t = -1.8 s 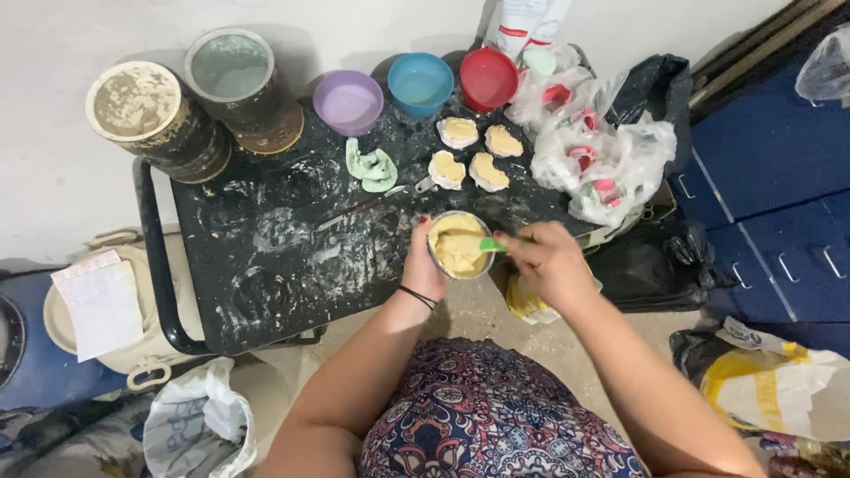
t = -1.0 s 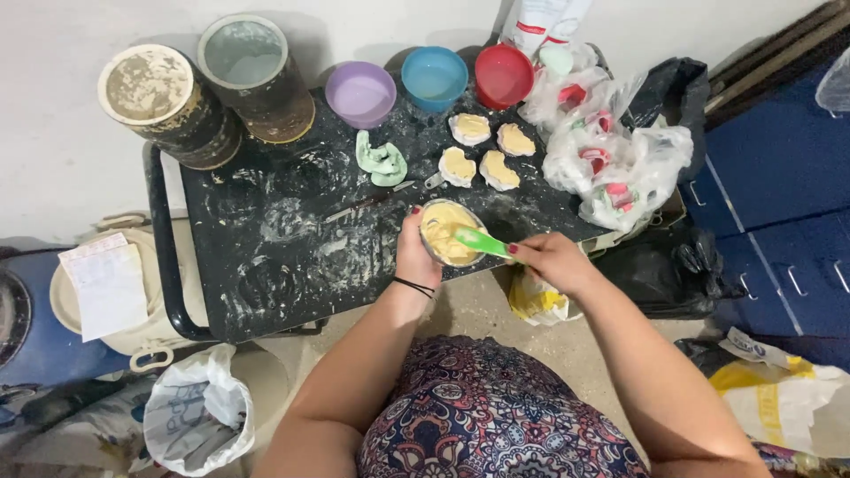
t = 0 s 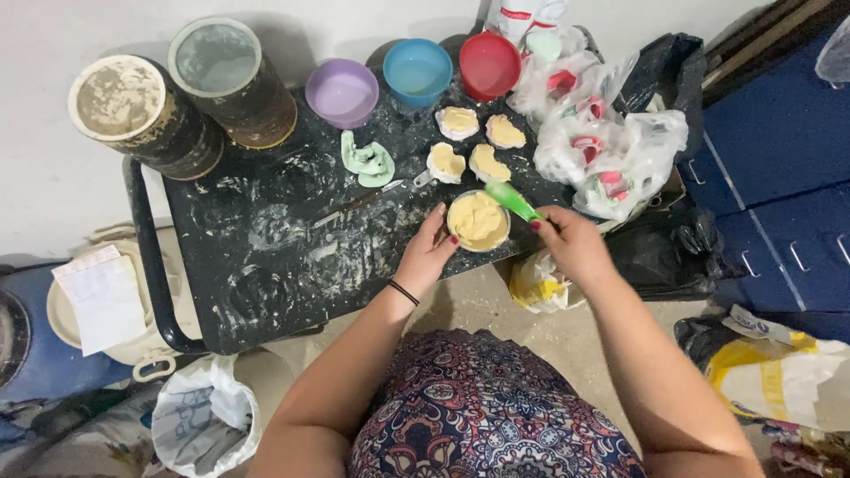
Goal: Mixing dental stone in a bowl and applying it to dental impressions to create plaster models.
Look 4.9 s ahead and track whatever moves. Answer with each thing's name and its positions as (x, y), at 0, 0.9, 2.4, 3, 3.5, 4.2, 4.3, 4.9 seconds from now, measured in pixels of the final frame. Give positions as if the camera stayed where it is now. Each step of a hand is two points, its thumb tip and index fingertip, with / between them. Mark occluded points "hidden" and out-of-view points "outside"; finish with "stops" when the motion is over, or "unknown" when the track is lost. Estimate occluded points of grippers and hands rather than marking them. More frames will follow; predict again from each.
small mixing bowl of yellow dental stone: (478, 222) (476, 222) (495, 232) stops
green plastic spatula: (521, 207) (500, 237) (525, 223) (511, 206) (518, 220) (526, 223) stops
white dental impression filled with yellow stone: (445, 163) (445, 163) (452, 148) (478, 200) (480, 213) stops
left hand: (456, 238)/(440, 205) (474, 252)/(454, 198) (457, 170)/(433, 127) (492, 225)/(457, 173) (493, 237)/(458, 183) stops
right hand: (533, 227)/(531, 223) (520, 236)/(528, 237) (540, 237)/(537, 235) (543, 222)/(536, 209) (555, 235)/(546, 222) (556, 237)/(548, 223) (557, 241)/(550, 227) (569, 243)/(561, 230)

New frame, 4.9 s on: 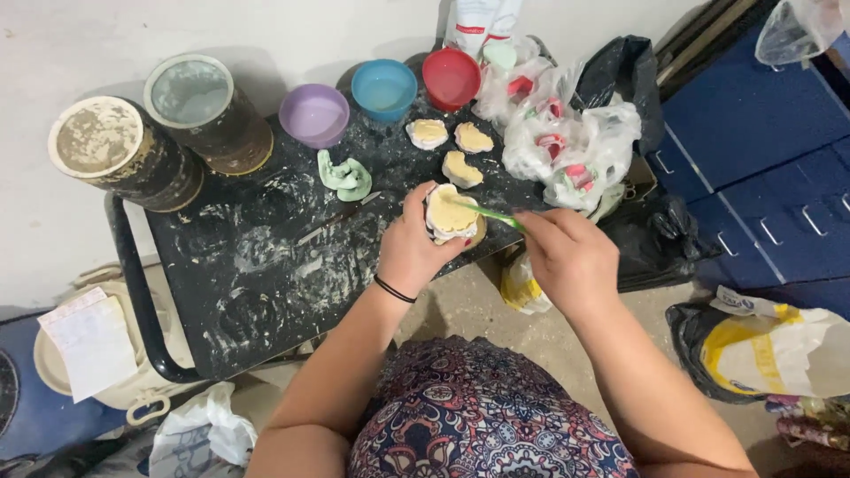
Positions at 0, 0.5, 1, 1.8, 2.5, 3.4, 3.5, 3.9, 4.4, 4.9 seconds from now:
green plastic spatula: (495, 215) (489, 212) (498, 218) (478, 241) (478, 217) (490, 221) (490, 221) (500, 217) (477, 219) (479, 229)
white dental impression filled with yellow stone: (452, 212) (450, 213) (426, 200) (407, 219) (443, 217) (441, 213) stops
left hand: (464, 236)/(429, 186) (462, 238)/(427, 187) (447, 224)/(403, 177) (431, 235)/(391, 209) (457, 239)/(423, 192) (454, 236)/(418, 190) stops
right hand: (533, 226)/(524, 214) (526, 226)/(516, 212) (533, 232)/(525, 216) (495, 247)/(491, 240) (509, 227)/(498, 214) (520, 230)/(512, 216) (522, 229)/(514, 217) (525, 226)/(514, 213) (506, 229)/(498, 217) (511, 240)/(503, 226)

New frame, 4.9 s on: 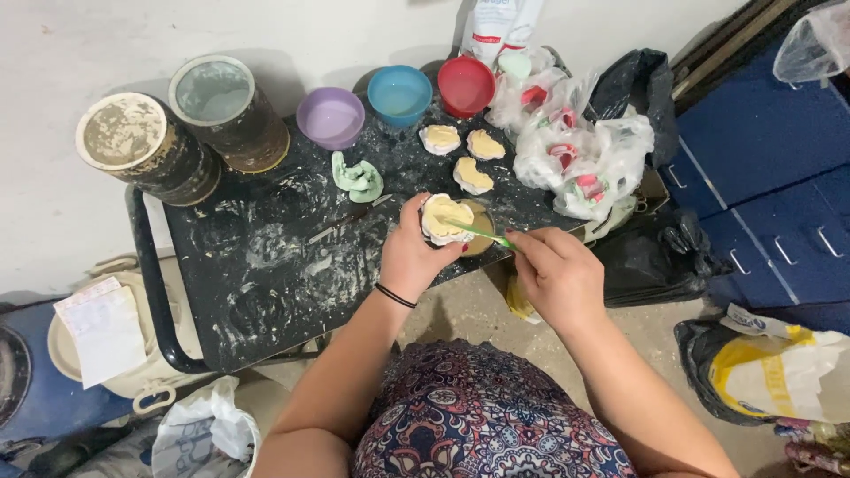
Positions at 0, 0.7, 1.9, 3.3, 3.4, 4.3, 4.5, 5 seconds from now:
small mixing bowl of yellow dental stone: (474, 230) (474, 230) (334, 272) outside outside (85, 329) (60, 338) (73, 346)
green plastic spatula: (489, 236) (509, 236) (396, 262) (88, 346) (93, 340) (162, 300) (195, 244) (219, 220)
white dental impression filled with yellow stone: (448, 219) (421, 169) stops
left hand: (462, 244)/(424, 197) (427, 191)/(405, 152) (336, 265)/(369, 245) (61, 336)/(97, 301) (67, 334)/(104, 302) (103, 311)/(153, 280) (69, 328)/(123, 296) (67, 343)/(123, 310)
right hand: (520, 249)/(512, 234) (528, 254)/(524, 241) (410, 250)/(405, 233) (105, 338)/(104, 333) (112, 333)/(108, 325) (171, 301)/(187, 312) (197, 245)/(219, 246) (232, 220)/(228, 210)

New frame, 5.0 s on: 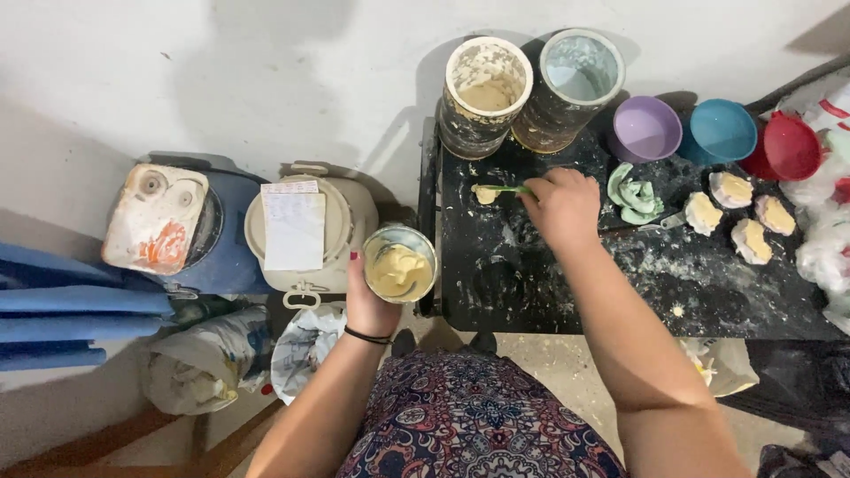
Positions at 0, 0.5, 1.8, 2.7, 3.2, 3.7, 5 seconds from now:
small mixing bowl of yellow dental stone: (400, 264) (409, 259) (470, 246) (584, 292) (711, 305) (712, 297) (712, 297)
green plastic spatula: (511, 190) (501, 184) (517, 263) (644, 325) (765, 309) (729, 293) (727, 294)
mint green dental impression: (639, 198) (639, 198) (639, 198) (639, 198) (639, 198) (640, 195) (567, 232)
left hand: (356, 249)/(389, 235) (367, 243)/(398, 231) (432, 214)/(461, 214) (562, 261)/(573, 258) (681, 305)/(679, 280) (656, 217)/(632, 166) (546, 262)/(530, 209)
right hand: (523, 194)/(527, 185) (512, 190)/(512, 178) (551, 269)/(533, 262) (651, 348)/(637, 358) (757, 326)/(740, 326) (750, 311)/(753, 287) (594, 249)/(596, 236)

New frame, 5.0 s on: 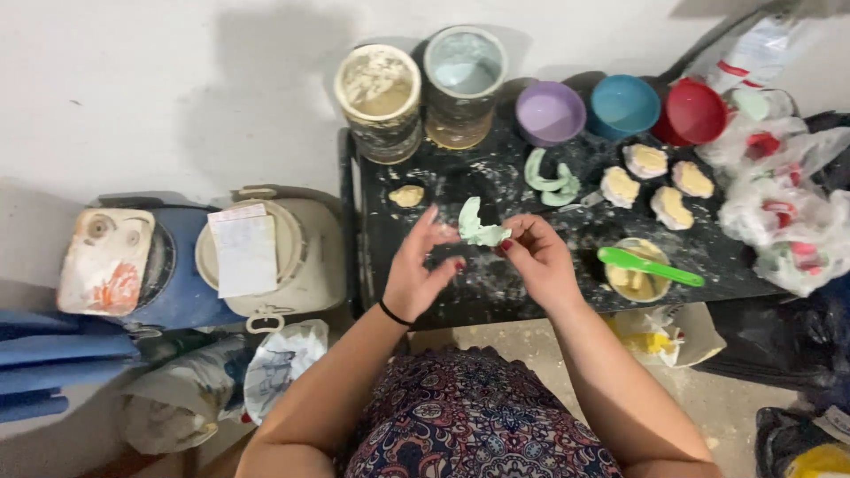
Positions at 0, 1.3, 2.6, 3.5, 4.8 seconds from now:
green plastic spatula: (649, 267) (649, 267) (657, 266) (404, 234) (458, 187)
mint green dental impression: (481, 227) (404, 195) (414, 194) (404, 189) (413, 190)
left hand: (457, 260)/(432, 209) (379, 187)/(382, 183) (404, 211)/(427, 178) (397, 183)/(408, 166) (408, 201)/(416, 178)
right hand: (501, 241)/(503, 228) (423, 185)/(425, 176) (683, 298)/(678, 270) (416, 256)/(411, 233) (486, 187)/(472, 177)

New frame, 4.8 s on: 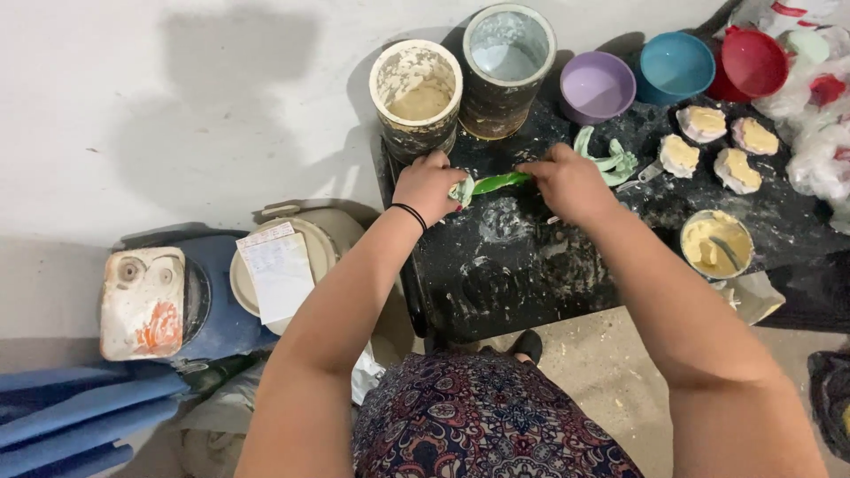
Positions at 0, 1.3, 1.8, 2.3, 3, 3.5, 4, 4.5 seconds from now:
green plastic spatula: (506, 181) (459, 166) (453, 170) (438, 168) (448, 162) (461, 158) (497, 162) (832, 241)
left hand: (457, 203)/(462, 177) (465, 243)/(442, 234) (471, 244)/(442, 235) (472, 245)/(440, 238) (474, 255)/(458, 213) (474, 252)/(458, 211) (475, 252)/(458, 211) (514, 263)/(505, 226)
right hand: (539, 177)/(522, 168) (492, 158)/(480, 145) (486, 159)/(474, 145) (472, 149)/(462, 140) (487, 137)/(473, 138) (491, 133)/(482, 139) (531, 149)/(517, 140) (839, 276)/(835, 260)

